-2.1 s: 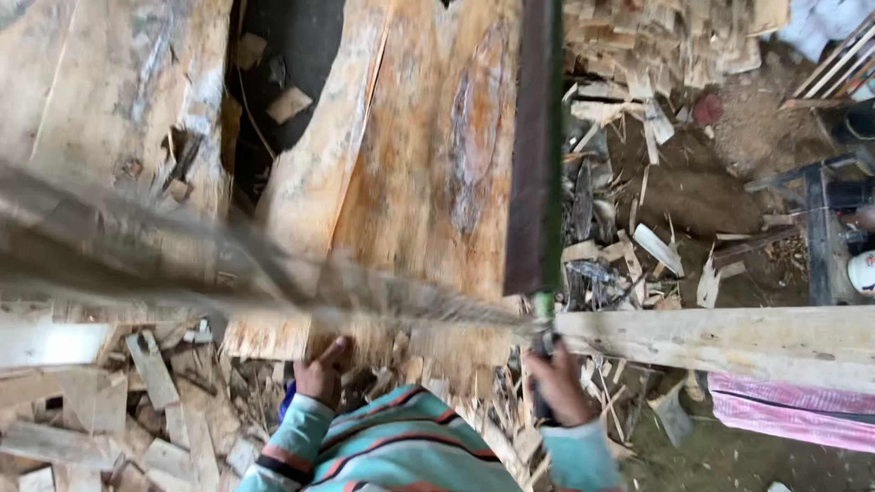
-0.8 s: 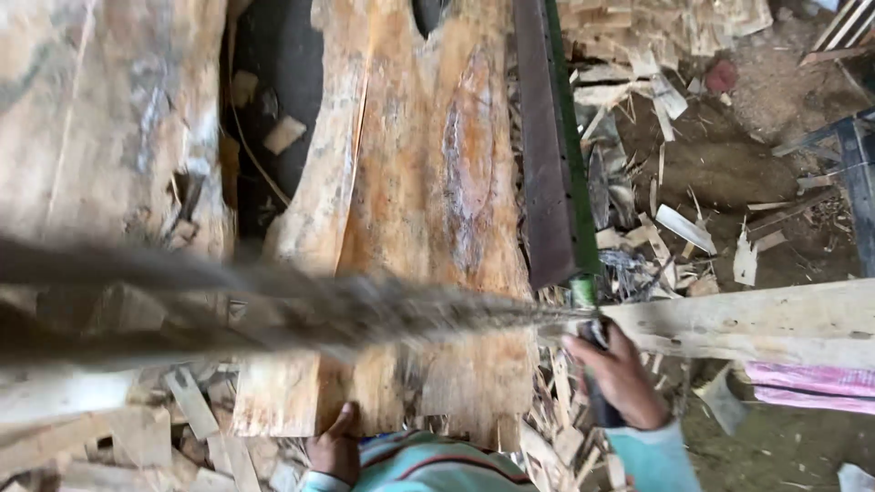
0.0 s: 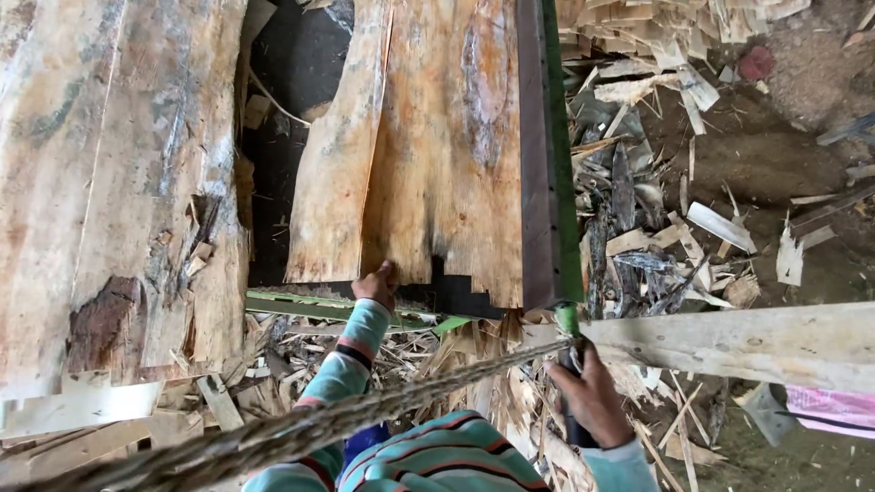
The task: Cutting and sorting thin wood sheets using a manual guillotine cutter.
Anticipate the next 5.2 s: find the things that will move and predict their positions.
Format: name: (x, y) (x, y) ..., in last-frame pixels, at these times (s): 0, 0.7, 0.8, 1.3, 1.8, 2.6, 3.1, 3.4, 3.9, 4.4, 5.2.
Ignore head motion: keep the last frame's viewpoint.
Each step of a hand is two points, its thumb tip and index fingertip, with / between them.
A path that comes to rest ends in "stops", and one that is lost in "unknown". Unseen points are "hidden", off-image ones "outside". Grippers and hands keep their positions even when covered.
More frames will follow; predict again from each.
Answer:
green guillotine blade arm with black handle: (548, 171) (535, 174) (550, 174) (529, 184) (540, 163) (544, 182) stops
orange notched veneer sheet: (417, 137) (414, 140) (417, 144) (419, 146) (398, 159) (381, 215) (378, 222) (341, 184) (367, 208) (371, 214) (408, 215)
left hand: (389, 261)/(387, 263) (383, 258)/(380, 259) (383, 257)/(377, 255) (369, 268)/(377, 256) (373, 328)/(384, 333) (263, 396)/(274, 391) (338, 383)/(357, 378) (361, 385)/(381, 381) (224, 405)/(261, 391) (230, 371)/(248, 361) (312, 354)/(308, 341)
right hand: (550, 368)/(563, 339) (537, 353)/(547, 345) (558, 353)/(566, 346) (520, 366)/(533, 361) (588, 358)/(556, 353) (449, 377)/(484, 345) (324, 391)/(346, 327) (135, 322)/(177, 313) (430, 394)/(455, 373) (471, 380)/(469, 377) (584, 402)/(576, 382)

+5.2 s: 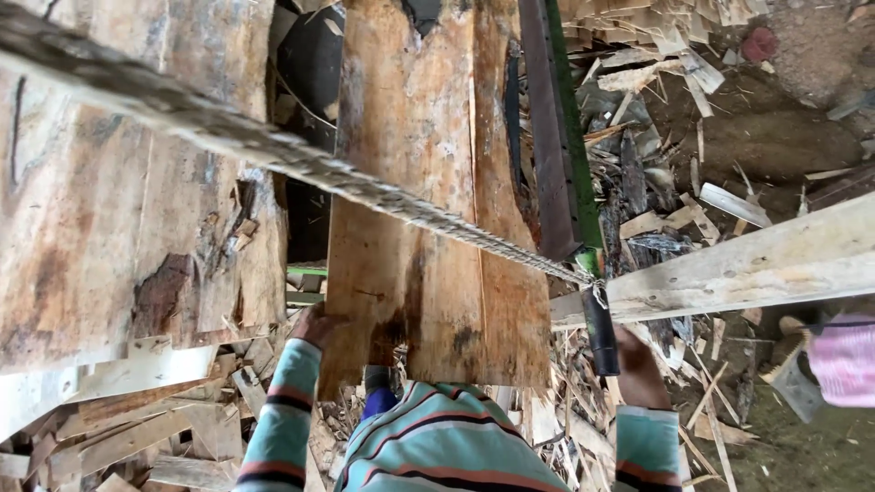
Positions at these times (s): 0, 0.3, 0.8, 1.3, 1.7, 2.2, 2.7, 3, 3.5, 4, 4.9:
green guillotine blade arm with black handle: (559, 144) (555, 147) (555, 137) (546, 130) (535, 153) (547, 153) (554, 142) (535, 160) (563, 136) (538, 143) (538, 143)
orange notched veneer sheet: (431, 184) (428, 179) (426, 183) (423, 174) (429, 169) (437, 164) (436, 158) (435, 164) (429, 162) (423, 198) (418, 203)
left hand: (347, 318)/(343, 308) (344, 298)/(344, 280) (334, 281)/(340, 268) (354, 255)/(353, 243) (315, 230)/(333, 227) (368, 219)/(370, 209) (369, 227)/(365, 219) (366, 247)/(365, 226) (348, 268)/(361, 270) (351, 310)/(356, 305) (342, 272)/(354, 262)
right hand: (602, 341)/(594, 328) (581, 325)/(577, 320) (580, 327)/(583, 316) (581, 322)/(585, 308) (543, 333)/(555, 327) (565, 329)/(573, 327) (582, 321)/(591, 321) (536, 325)/(545, 323) (588, 313)/(583, 318) (495, 344)/(496, 333) (485, 354)/(487, 336)

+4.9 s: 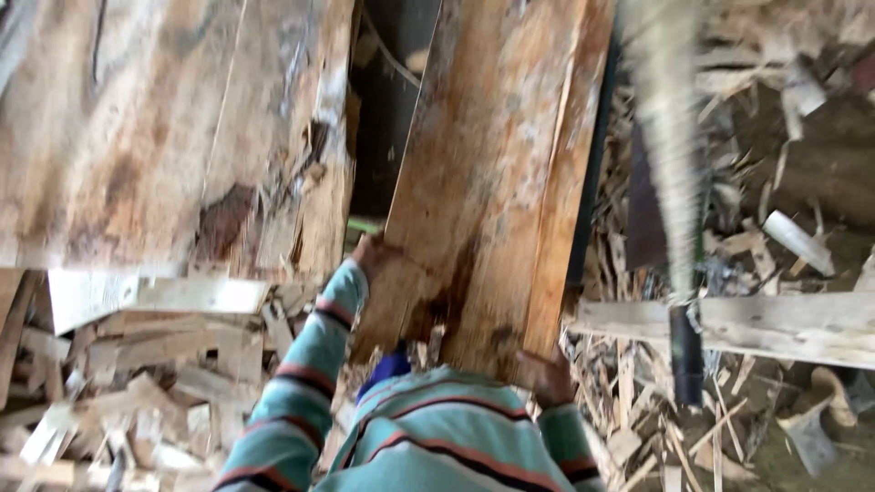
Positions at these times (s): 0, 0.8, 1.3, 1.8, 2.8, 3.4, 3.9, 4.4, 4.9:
orange notched veneer sheet: (485, 184) (494, 168) (468, 193) (244, 111) hidden hidden hidden hidden hidden
large creased veneer sheet with dark hole: (273, 109) (273, 109) (273, 109) (273, 109) (273, 109) (273, 109) (299, 87) (301, 97) (294, 104)
left hand: (387, 237)/(399, 228) (385, 229)/(394, 226) (390, 270)/(388, 249) (188, 298)/(179, 270) (226, 290)/(180, 269) (271, 245)/(240, 214) (265, 209)/(243, 194) (266, 191)/(245, 176) (285, 169)/(284, 171)
right hand: (520, 353)/(524, 335) (525, 346)/(534, 321) (495, 367)/(487, 356) (446, 207)/(437, 203) (365, 233)/(371, 213) (376, 242)/(401, 220) (377, 243)/(397, 218) (356, 252)/(374, 215) (339, 215)/(358, 195)

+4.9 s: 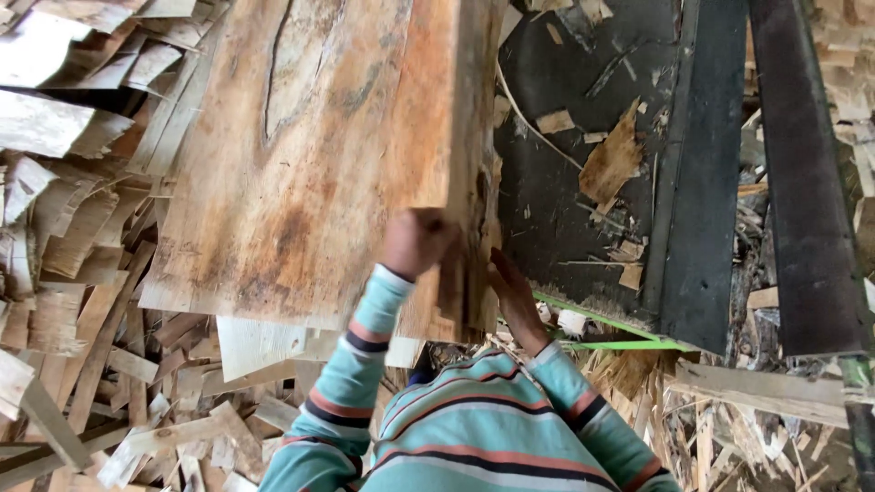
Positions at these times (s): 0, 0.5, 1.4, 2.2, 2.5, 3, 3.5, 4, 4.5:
large creased veneer sheet with dark hole: (451, 157) (547, 155) (477, 150) (450, 152) (453, 159) (476, 126) (494, 99) (578, 117) (548, 138)
left hand: (455, 225)/(448, 225) (592, 266)/(570, 258) (488, 322)/(482, 282) (462, 308)/(450, 287) (461, 303)/(445, 281) (470, 268)/(465, 265) (436, 208)/(440, 189) (458, 207)/(478, 137) (456, 214)/(472, 148)
right hand: (488, 269)/(496, 247) (609, 257)/(573, 260) (535, 208)/(530, 197) (489, 252)/(498, 245) (485, 302)/(489, 247) (477, 312)/(494, 256) (553, 232)/(568, 205) (802, 208)/(797, 185) (595, 278)/(591, 276)

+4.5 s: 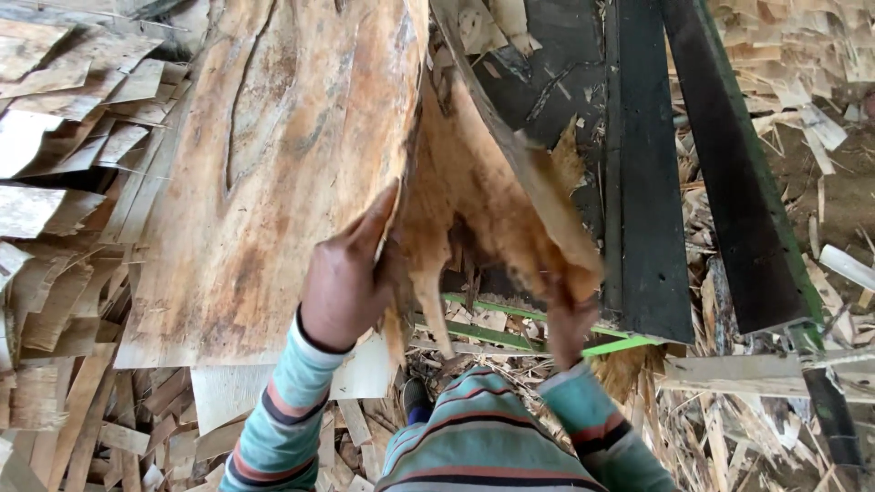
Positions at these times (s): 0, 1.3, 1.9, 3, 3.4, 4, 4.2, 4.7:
large creased veneer sheet with dark hole: (458, 157) (546, 168) (503, 218) (399, 209) (380, 206) (392, 217) (375, 227) (366, 224)
small triangular veneer piece: hidden hidden hidden hidden hidden (596, 90) (576, 131) (515, 208)
left hand: (392, 236)/(391, 177) (523, 303)/(481, 246) (424, 250)/(434, 243) (316, 283)/(317, 263) (299, 279)/(309, 269) (338, 242)/(325, 237) (313, 233)/(293, 235) (319, 230)/(280, 223)
right hand: (554, 276)/(551, 275) (783, 236)/(766, 222) (571, 332)/(547, 308) (474, 261)/(460, 268) (483, 241)/(490, 242) (617, 115)/(623, 92) (591, 173)/(615, 151) (453, 266)/(422, 264)

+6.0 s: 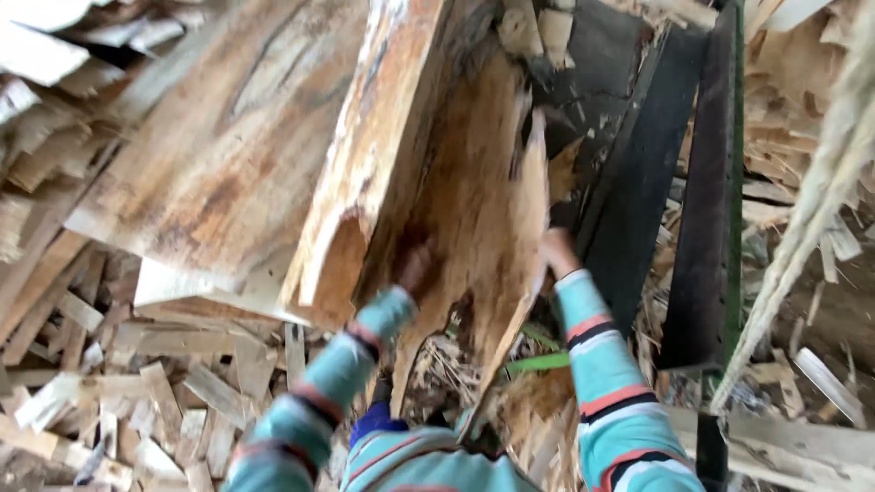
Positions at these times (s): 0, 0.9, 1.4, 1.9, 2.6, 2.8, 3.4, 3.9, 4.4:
long jagged forked veneer piece: (479, 225) (556, 311) (566, 343) (592, 343) (570, 323) (560, 327) (575, 322) (604, 320) (586, 299)
left hand: (447, 256)/(442, 224) (454, 380)/(456, 359) (486, 386)/(484, 377) (605, 417)/(606, 395) (461, 363)/(436, 319) (444, 368)/(425, 340) (436, 308)/(460, 321) (531, 348)/(521, 297) (603, 382)/(607, 338)
right hand: (533, 237)/(535, 241) (611, 371)/(606, 376) (538, 470)/(575, 442) (524, 444)/(543, 403) (486, 416)/(505, 390) (474, 443)/(477, 425) outside (659, 491)/(632, 465) (603, 459)/(602, 454)

